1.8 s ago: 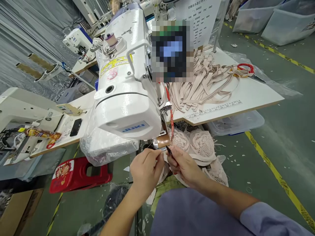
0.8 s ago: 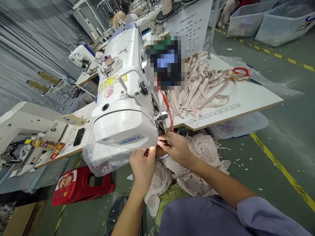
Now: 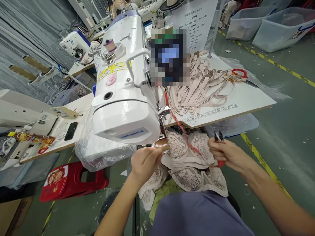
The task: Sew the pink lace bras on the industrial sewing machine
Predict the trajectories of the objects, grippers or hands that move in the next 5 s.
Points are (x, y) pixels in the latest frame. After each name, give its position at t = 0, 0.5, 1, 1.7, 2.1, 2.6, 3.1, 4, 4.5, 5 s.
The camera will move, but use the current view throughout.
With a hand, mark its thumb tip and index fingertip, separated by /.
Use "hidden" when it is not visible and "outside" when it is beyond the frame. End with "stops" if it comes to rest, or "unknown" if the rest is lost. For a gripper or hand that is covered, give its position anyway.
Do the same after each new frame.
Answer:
thread snips on red cord: (220, 143) (171, 158) hidden hidden hidden hidden hidden hidden hidden hidden
pink lace bra: (188, 149) (188, 149) (188, 149) (188, 149) (188, 149) (188, 149) (188, 149) (188, 149) (188, 149) (187, 175)
left hand: (161, 153)/(163, 153) (164, 153)/(164, 158) (153, 143)/(155, 151) (153, 142)/(154, 152) (153, 143)/(154, 155) (152, 142)/(153, 155) (155, 140)/(151, 154) (179, 170)/(181, 173) unknown
right hand: (206, 147)/(214, 153) (171, 150)/(171, 164) (208, 138)/(208, 133) (203, 143)/(203, 137) (197, 146)/(196, 139) (196, 147)/(193, 142) (160, 139)/(152, 140) (178, 91)/(182, 84) (167, 72)/(172, 66) (187, 176)/(179, 164)

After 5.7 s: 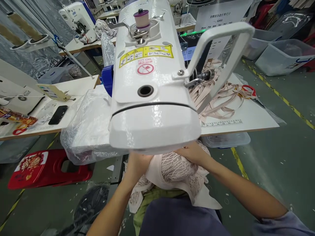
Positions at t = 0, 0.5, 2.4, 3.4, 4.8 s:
pink lace bra: (173, 170) (177, 169) (168, 166) (173, 163) (196, 187)
right hand: (168, 146)/(182, 151) (176, 175)/(165, 159) (169, 149)/(179, 153) (184, 160)/(174, 149) (207, 175)/(206, 179)

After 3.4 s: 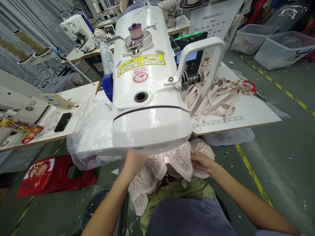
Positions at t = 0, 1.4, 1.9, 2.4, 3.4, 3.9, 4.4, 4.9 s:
pink lace bra: (175, 162) (193, 177) (186, 158) stops
orange bobbin: hidden hidden hidden hidden (179, 167) (171, 142) (158, 105) (138, 45)
left hand: (150, 138)/(147, 135) (172, 157)/(152, 142) (167, 157)/(155, 146) (161, 152)/(160, 152) (157, 169)/(158, 165) (141, 48)/(136, 55) (106, 25)/(104, 31) (125, 27)/(120, 33)
right hand: (187, 159)/(177, 149) (212, 173)/(211, 178) (220, 174)/(218, 171) (197, 169)/(193, 167) (179, 162)/(175, 162) (182, 62)/(175, 65) (127, 53)/(126, 57) (145, 40)/(145, 53)

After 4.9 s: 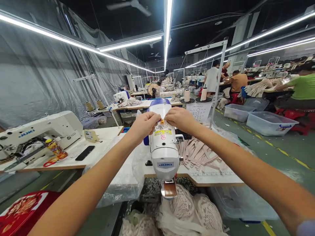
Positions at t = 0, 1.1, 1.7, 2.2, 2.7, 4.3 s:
left hand: (159, 119)/(159, 122) (160, 109)/(159, 120) (163, 101)/(162, 113) (161, 108)/(159, 117) (159, 113)/(157, 118) (169, 226)/(167, 231)

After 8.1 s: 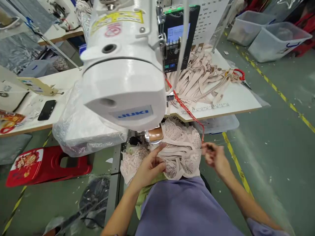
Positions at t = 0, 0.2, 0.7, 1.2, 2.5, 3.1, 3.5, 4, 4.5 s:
thread snips on red cord: hidden (181, 160) (184, 157) (175, 161) (175, 158) (174, 157) (174, 158) (175, 157) hidden
metal bobbin case: hidden hidden hidden (166, 167) (164, 161) (165, 161) (164, 161) (165, 163) (164, 154)
left hand: (167, 163)/(165, 144) (170, 168)/(168, 146) (168, 169)/(165, 143) (167, 170)/(164, 145) (163, 163)/(161, 165) (163, 163)/(161, 164) (163, 164)/(161, 165) (163, 165)/(162, 166) (162, 151)/(160, 151)

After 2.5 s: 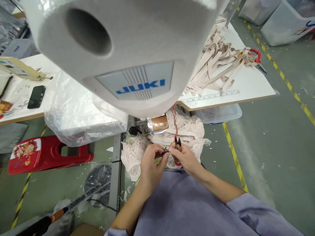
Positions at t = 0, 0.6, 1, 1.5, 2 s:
left hand: (165, 153)/(163, 154) (166, 153)/(164, 154) (166, 153)/(164, 154) (166, 154)/(165, 155) (165, 140)/(163, 141)
right hand: (168, 148)/(172, 152) (168, 146)/(171, 151) (171, 144)/(167, 149) (167, 145)/(169, 149) (167, 147)/(162, 140)

